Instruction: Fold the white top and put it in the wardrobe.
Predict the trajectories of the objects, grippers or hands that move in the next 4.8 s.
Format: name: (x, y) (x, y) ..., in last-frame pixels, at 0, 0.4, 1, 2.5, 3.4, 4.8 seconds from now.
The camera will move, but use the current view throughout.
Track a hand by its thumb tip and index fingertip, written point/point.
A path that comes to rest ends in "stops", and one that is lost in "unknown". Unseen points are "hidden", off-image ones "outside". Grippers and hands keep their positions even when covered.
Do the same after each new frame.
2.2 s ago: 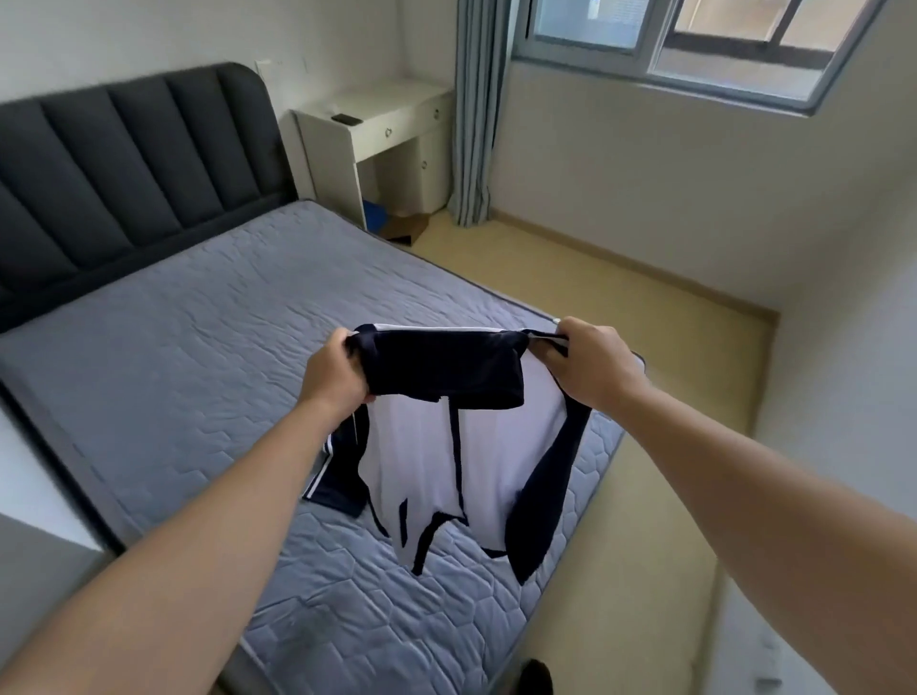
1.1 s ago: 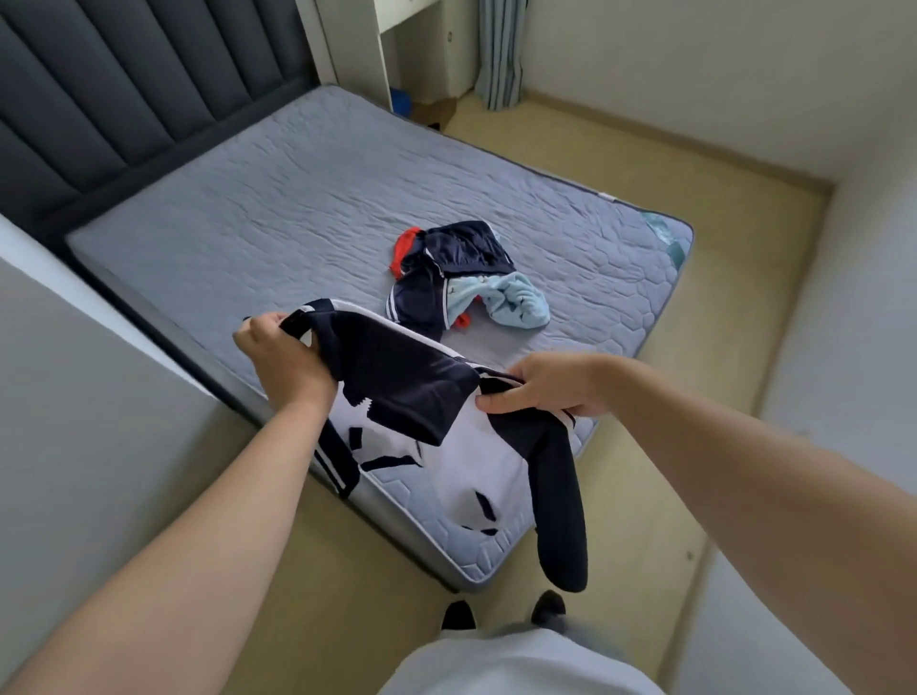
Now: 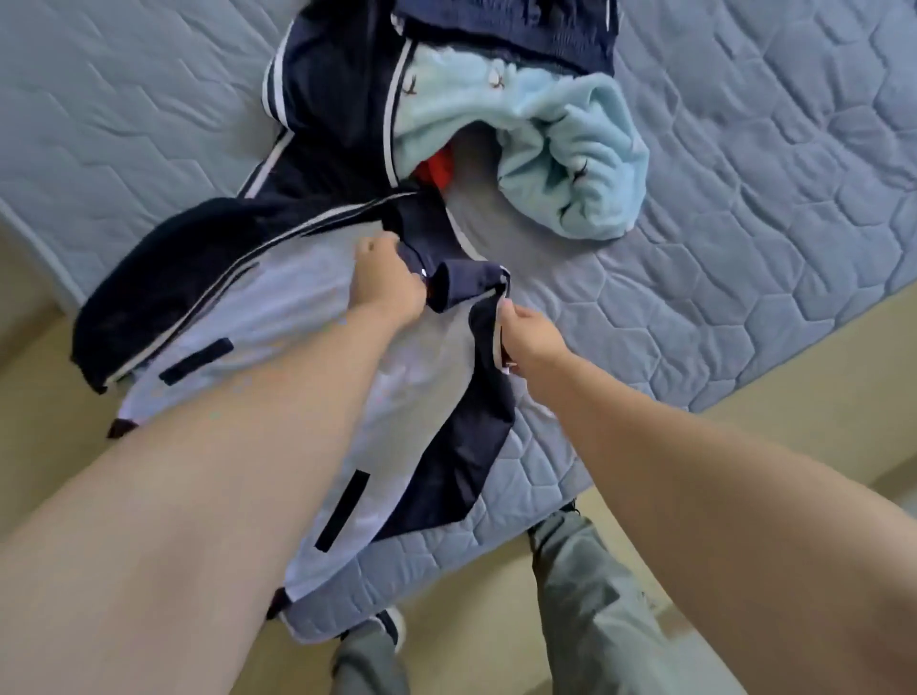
white and navy zip jacket: (322, 337) (320, 381) (322, 384) (308, 415) (313, 403) (322, 396)
left hand: (409, 275)/(397, 248) (452, 488)/(445, 471) (425, 496)/(436, 497) (388, 499)/(390, 498) (323, 458)/(296, 440) (465, 445)/(464, 479)
right hand: (505, 301)/(498, 334) (504, 402)/(511, 395) (540, 391)/(539, 391) (481, 380)/(476, 386) (454, 393)/(480, 352) (530, 338)/(511, 311)

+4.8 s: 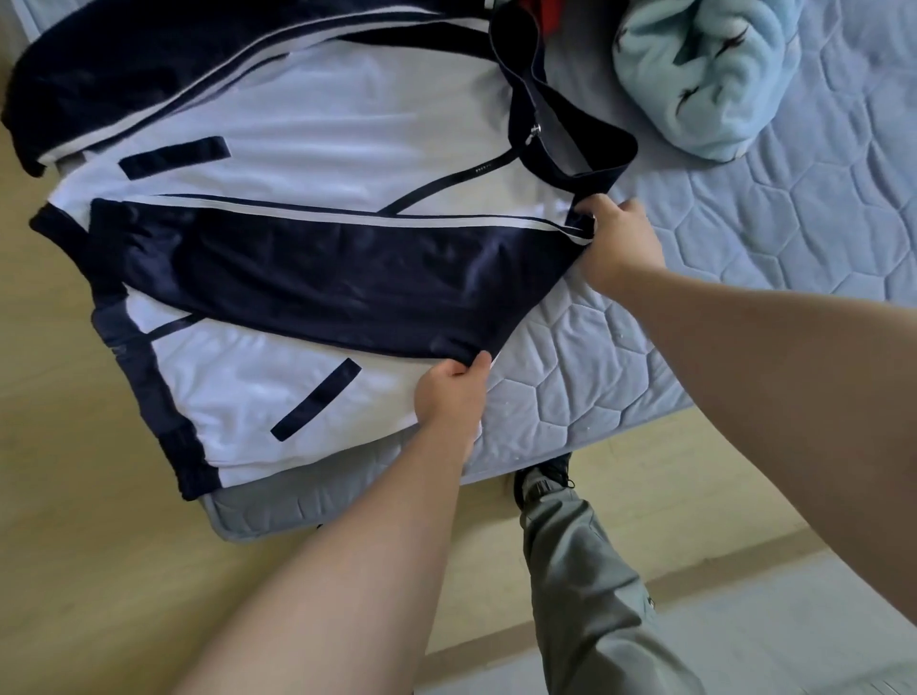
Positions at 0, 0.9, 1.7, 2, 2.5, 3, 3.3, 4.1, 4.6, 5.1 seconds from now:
white and navy zip jacket: (330, 244) (338, 240) (324, 245) (307, 235) (317, 237) (280, 224) (203, 164) (312, 263) (327, 255) (331, 248)
left hand: (483, 351)/(473, 389) (429, 327)/(411, 370) (217, 278)/(165, 255) (180, 278)/(157, 256) (162, 182)/(156, 151) (55, 145)/(70, 128) (8, 124)/outside (281, 132)/(293, 169) (305, 89)/(325, 88) (308, 54)/(306, 47)
right hand: (594, 248)/(578, 212) (592, 226)/(613, 228) (401, 350)/(407, 282) (378, 315)/(400, 279) (355, 232)/(373, 223) (239, 178)/(252, 186) (82, 46)/(99, 127) (260, 343)/(258, 353) (245, 383)/(253, 386) (273, 364)/(275, 370)

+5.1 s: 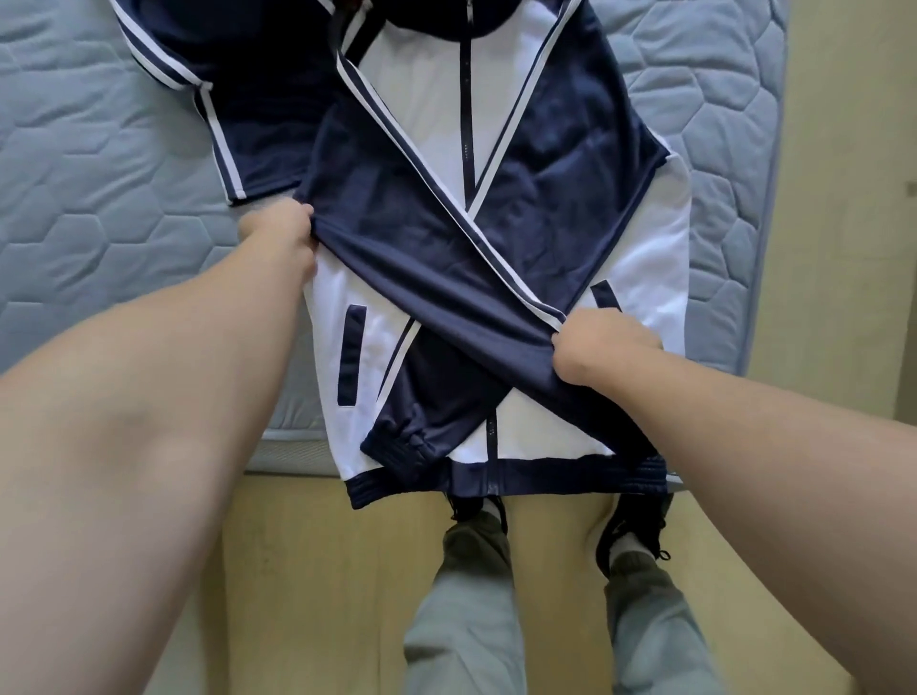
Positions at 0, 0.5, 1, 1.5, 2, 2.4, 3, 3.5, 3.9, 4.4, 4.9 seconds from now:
white and navy zip jacket: (484, 251) (484, 253) (483, 243) (480, 234) (482, 222) (488, 243) (490, 314) (493, 342) (488, 357) (497, 360) (492, 350)
left hand: (306, 208)/(303, 203) (472, 360)/(451, 322) (463, 381)/(469, 327) (364, 41)/(337, 29) (310, 41)/(293, 23) (339, 37)/(336, 41) (377, 265)/(347, 267) (421, 419)/(358, 406) (368, 440)/(367, 418) (376, 432)/(374, 422) (360, 281)/(358, 255)
right hand: (575, 344)/(578, 350) (612, 372)/(613, 364) (591, 366)/(598, 334) outside outside outside (590, 222)/(578, 210) (581, 393)/(592, 367) (566, 447)/(572, 425) (562, 430)/(575, 418) (640, 243)/(629, 229)

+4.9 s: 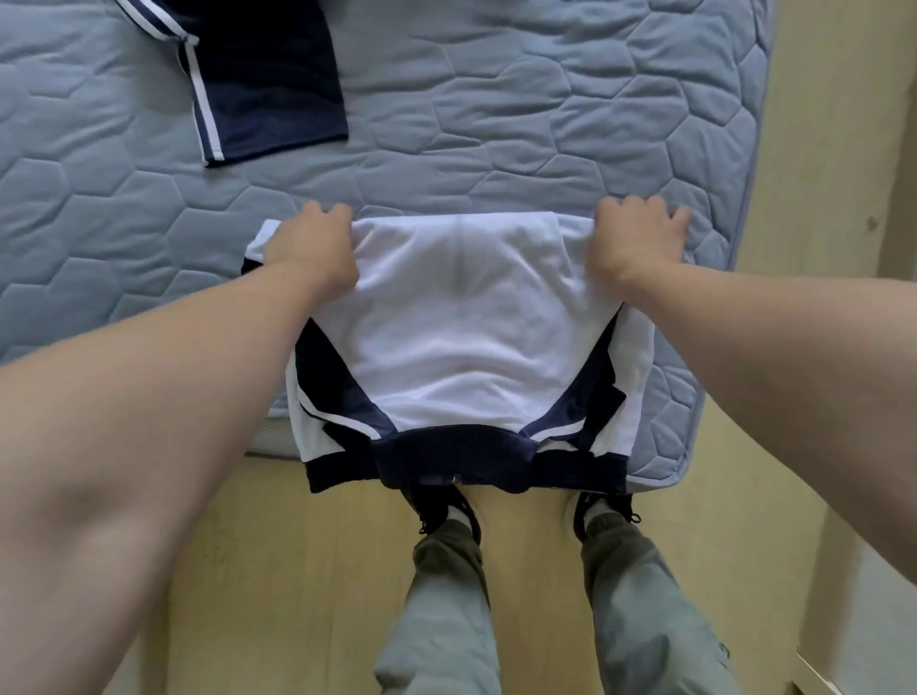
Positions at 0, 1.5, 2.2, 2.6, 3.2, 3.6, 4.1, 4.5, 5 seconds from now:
white and navy zip jacket: (466, 337) (474, 290) (598, 317) (525, 320) (468, 302) (478, 299) (618, 386) hidden hidden
left hand: (337, 255)/(337, 229) (589, 397)/(564, 345) (678, 435)/(724, 390) (464, 455)/(504, 401) (407, 339)/(403, 352) (447, 292)/(457, 313) (581, 301)/(535, 262) unknown
right hand: (618, 243)/(609, 229) (676, 200)/(672, 211) (804, 175)/(805, 192) (496, 142)/(501, 128) (526, 294)/(569, 293) (521, 302)/(524, 314) (840, 377)/(791, 339) unknown

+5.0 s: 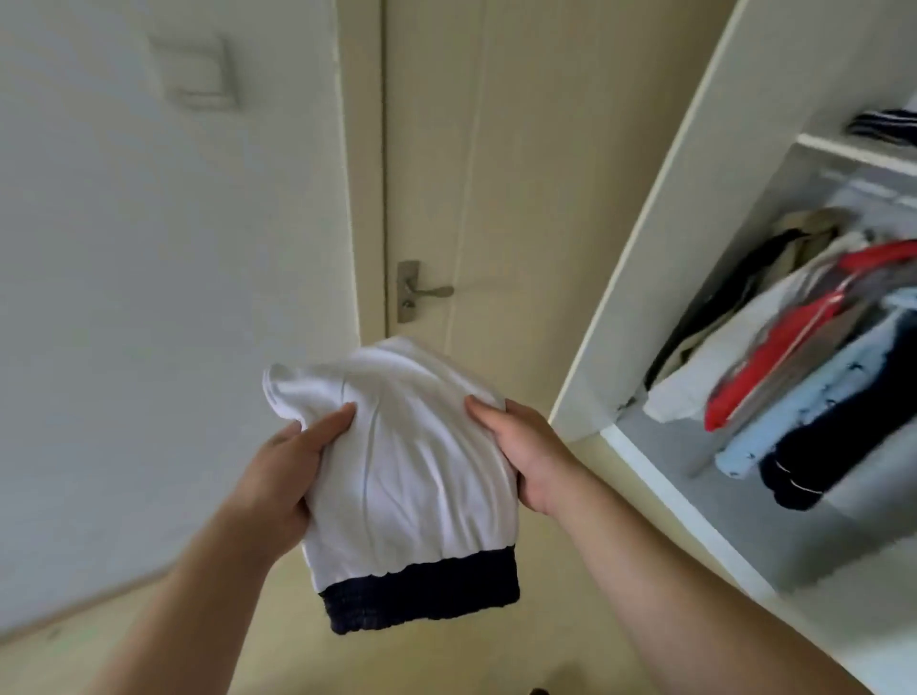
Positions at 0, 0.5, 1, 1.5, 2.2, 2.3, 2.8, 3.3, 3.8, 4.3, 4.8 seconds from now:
white and navy zip jacket: (408, 480) (859, 299) outside outside outside outside outside outside outside hidden hidden
left hand: (357, 407)/(359, 410) (820, 235)/(790, 253) outside outside outside outside (914, 124)/(896, 131) outside outside outside outside
right hand: (462, 398)/(458, 406) (909, 270)/(892, 281) outside outside outside outside outside outside outside outside outside

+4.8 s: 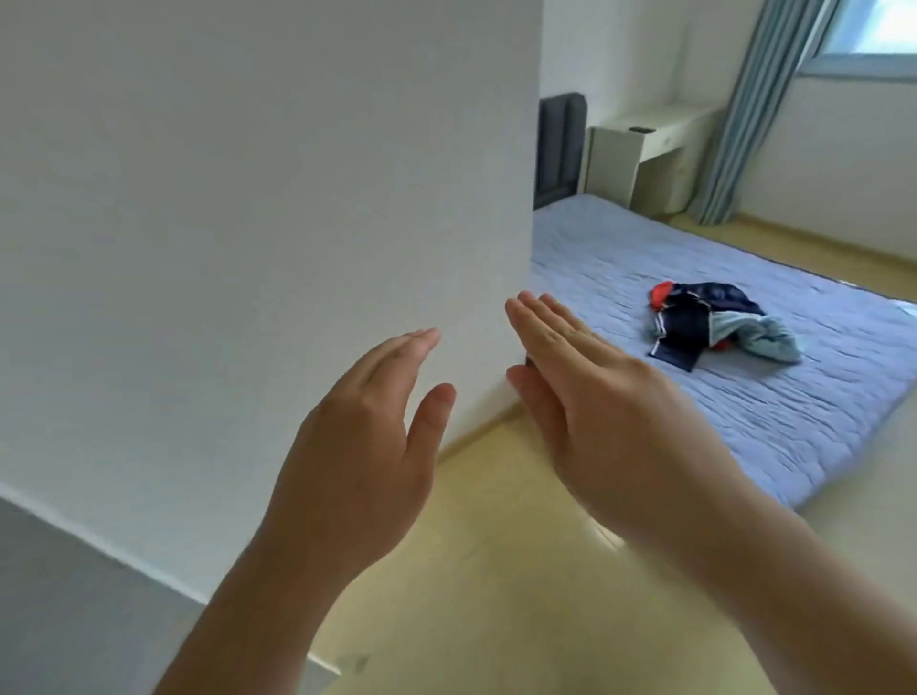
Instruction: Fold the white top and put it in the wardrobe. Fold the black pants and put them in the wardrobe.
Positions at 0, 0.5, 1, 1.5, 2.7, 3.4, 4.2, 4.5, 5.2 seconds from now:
dark pants with white side stripes: (692, 315) (692, 315) (692, 315) (692, 315) (692, 315) (702, 334) (753, 299) (756, 310) (725, 311)
left hand: (443, 378)/(439, 328) (773, 307)/(759, 291) (787, 267)/(778, 264) (830, 255)/(822, 256) (719, 351)/(715, 355) (721, 389)/(735, 385) (734, 287)/(761, 297) (775, 272)/(786, 267) (753, 226)/(752, 234)
right hand: (519, 372)/(517, 307) (862, 305)/(847, 280) (872, 258)/(861, 246) (890, 241)/(876, 237) (767, 334)/(759, 335) (744, 370)/(742, 381) (785, 305)/(774, 305) (815, 277)/(801, 287) (786, 265)/(783, 261)

